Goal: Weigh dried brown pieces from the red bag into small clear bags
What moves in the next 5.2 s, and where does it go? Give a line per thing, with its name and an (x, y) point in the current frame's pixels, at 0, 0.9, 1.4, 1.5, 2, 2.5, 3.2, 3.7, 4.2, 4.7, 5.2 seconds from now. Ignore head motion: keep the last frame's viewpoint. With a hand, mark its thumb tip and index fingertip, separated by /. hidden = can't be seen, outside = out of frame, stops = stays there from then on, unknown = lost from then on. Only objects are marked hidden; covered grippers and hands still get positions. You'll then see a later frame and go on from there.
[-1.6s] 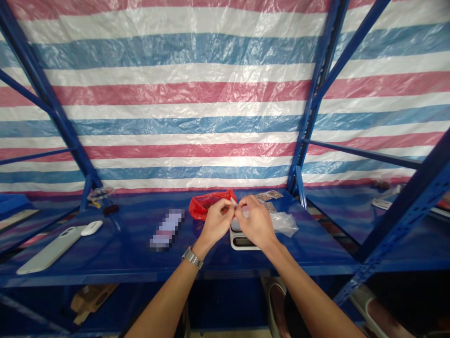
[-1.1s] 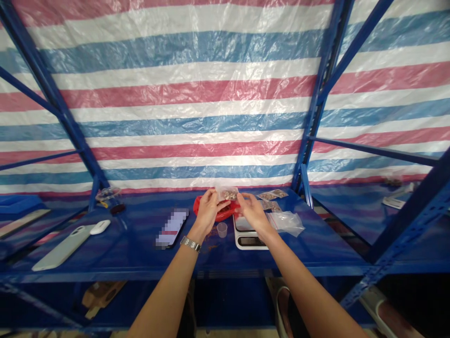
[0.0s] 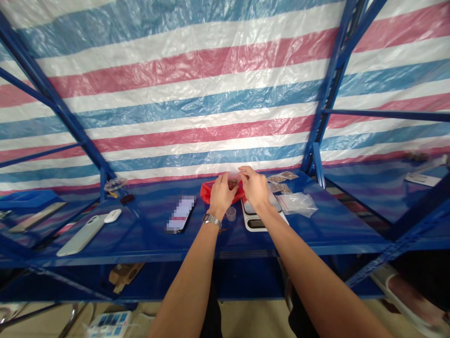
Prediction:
small clear zip bag: (233, 179) (232, 180) (241, 173) (252, 173) (297, 197) (293, 202) hidden hidden hidden hidden hidden
small clear zip bag: (281, 188) (281, 188) (281, 188) (281, 188) (281, 188) (281, 188) (284, 182) (281, 177) (256, 180) (246, 184) (246, 184)
left hand: (236, 185)/(232, 174) (230, 184)/(230, 171) (238, 183)/(237, 167) (246, 183)/(246, 168) (288, 198)/(290, 191) (289, 209)/(289, 209) (287, 208)/(288, 204) (272, 179)/(275, 184) (255, 179)/(253, 184) (245, 183)/(244, 186) (245, 182)/(243, 187)
right hand: (242, 175)/(237, 170) (241, 175)/(235, 173) (256, 173)/(251, 169) (266, 172)/(262, 167) (308, 192)/(302, 188) (308, 202)/(294, 196) (289, 185)/(285, 184) (286, 178)/(283, 177) (255, 184)/(252, 183) (245, 185)/(242, 187) (243, 185)/(242, 189)

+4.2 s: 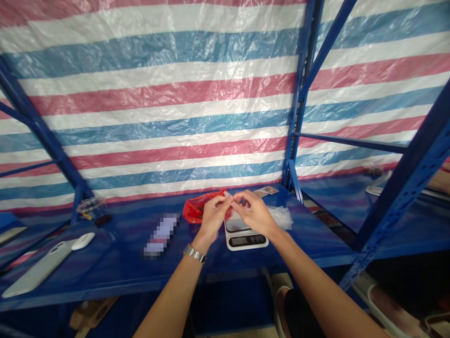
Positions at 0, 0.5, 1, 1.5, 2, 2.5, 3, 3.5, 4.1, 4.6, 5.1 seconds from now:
small clear zip bag: (231, 199) (223, 203) (222, 203) (220, 204) (211, 197) (210, 195) (209, 197) (210, 197) (210, 196) (217, 197) (264, 197)
left hand: (233, 197)/(233, 201) (225, 200)/(225, 203) (224, 200)/(223, 205) (223, 202)/(223, 208) (207, 192)/(206, 200) (210, 202)/(204, 189) (213, 206)/(214, 196) (212, 203)/(214, 193) (210, 202)/(210, 192) (220, 203)/(219, 183) (258, 206)/(263, 194)
right hand: (234, 202)/(232, 200) (226, 202)/(223, 205) (223, 203)/(223, 206) (226, 204)/(226, 210) (227, 196)/(230, 195) (218, 196)/(216, 190) (219, 196)/(213, 195) (220, 195)/(214, 193) (222, 197)/(215, 194) (231, 207)/(217, 195) (274, 200)/(266, 194)

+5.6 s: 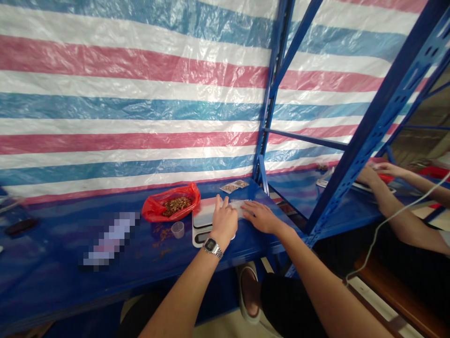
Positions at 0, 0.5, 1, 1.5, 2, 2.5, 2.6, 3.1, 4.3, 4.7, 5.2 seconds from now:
small clear zip bag: (240, 184) (239, 184) (239, 180) (216, 190) (190, 193) (175, 189) (176, 190) (176, 192) (175, 191) (174, 191) (187, 185)
left hand: (235, 215)/(236, 217) (235, 213)/(234, 211) (234, 210)/(232, 213) (218, 193)/(221, 195) (188, 194)/(189, 203) (165, 185)/(170, 192) (165, 188)/(170, 195) (175, 207)/(173, 190) (176, 197)/(174, 184) (175, 198)/(173, 184) (176, 198)/(181, 181)
right hand: (243, 214)/(240, 207) (239, 187)/(237, 185) (243, 176)/(243, 178) (218, 191)/(222, 193) (193, 195)/(195, 199) (189, 187)/(191, 189) (187, 189)/(191, 187) (184, 190)/(176, 185) (185, 187)/(177, 181) (184, 187)/(176, 180) (190, 191)/(190, 172)

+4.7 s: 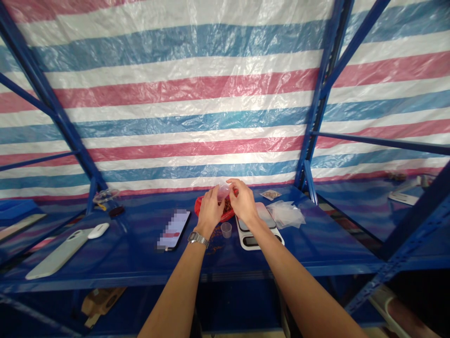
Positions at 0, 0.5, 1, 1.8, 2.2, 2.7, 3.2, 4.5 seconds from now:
small clear zip bag: (224, 192) (235, 188) (278, 198) hidden hidden hidden hidden hidden
small clear zip bag: (271, 194) (271, 194) (271, 193) (271, 190) (260, 188) (230, 191) (225, 196) (227, 189)
left hand: (222, 199)/(220, 186) (225, 199)/(228, 184) (273, 206)/(276, 193) (286, 213)/(282, 215) (261, 189)/(263, 192) (235, 194)/(233, 199) (229, 197)/(224, 205) (210, 200)/(208, 196)
right hand: (233, 189)/(226, 183) (238, 193)/(238, 175) (284, 199)/(277, 192) (271, 193)/(268, 193) (267, 192)/(263, 186) (235, 196)/(232, 194) (225, 201)/(224, 202) (232, 190)/(233, 185)

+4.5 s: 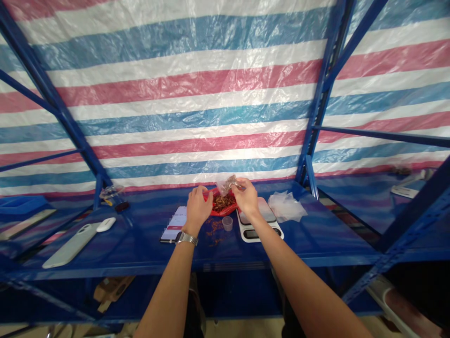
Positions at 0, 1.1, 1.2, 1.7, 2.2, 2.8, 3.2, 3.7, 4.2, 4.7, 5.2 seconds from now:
red plastic bag of dried brown pieces: (220, 202) (216, 202) (218, 202) (215, 195) (212, 197) (209, 199) (207, 203) (210, 206) (215, 201) stops
small clear zip bag: (228, 185) (224, 194) (226, 193) (221, 187) (219, 190) (216, 188) (212, 192) (211, 195) (212, 192) (214, 190) (274, 192)
right hand: (232, 185)/(233, 181) (232, 188)/(229, 185) (234, 188)/(233, 183) (233, 182)/(225, 180) (232, 184)/(224, 179) (218, 185)/(219, 182) (216, 187)/(214, 188) (212, 188)/(213, 190) (215, 187)/(214, 189) (221, 186)/(218, 187) (283, 186)/(274, 184)

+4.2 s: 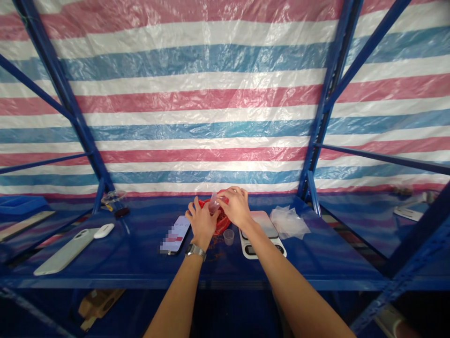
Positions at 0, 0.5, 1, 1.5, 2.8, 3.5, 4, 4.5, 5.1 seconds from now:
red plastic bag of dried brown pieces: (217, 216) (217, 216) (217, 216) (217, 216) (217, 194) (215, 192) (215, 211) (212, 208) (210, 210)
small clear zip bag: (215, 203) (218, 201) (276, 207) (279, 219) hidden hidden hidden hidden hidden
left hand: (215, 209)/(210, 206) (216, 211)/(209, 202) (220, 208)/(219, 195) (330, 308)/(341, 306) (206, 210)/(204, 197) (203, 208)/(208, 200) (203, 228)/(208, 206) (199, 233)/(203, 213) (191, 229)/(198, 213)
right hand: (218, 198)/(216, 199) (225, 197)/(221, 198) (285, 201)/(276, 198) (288, 219)/(276, 215) (237, 203)/(226, 197) (228, 197)/(222, 194) (223, 224)/(219, 205) (219, 211)/(216, 199) (219, 214)/(215, 202)

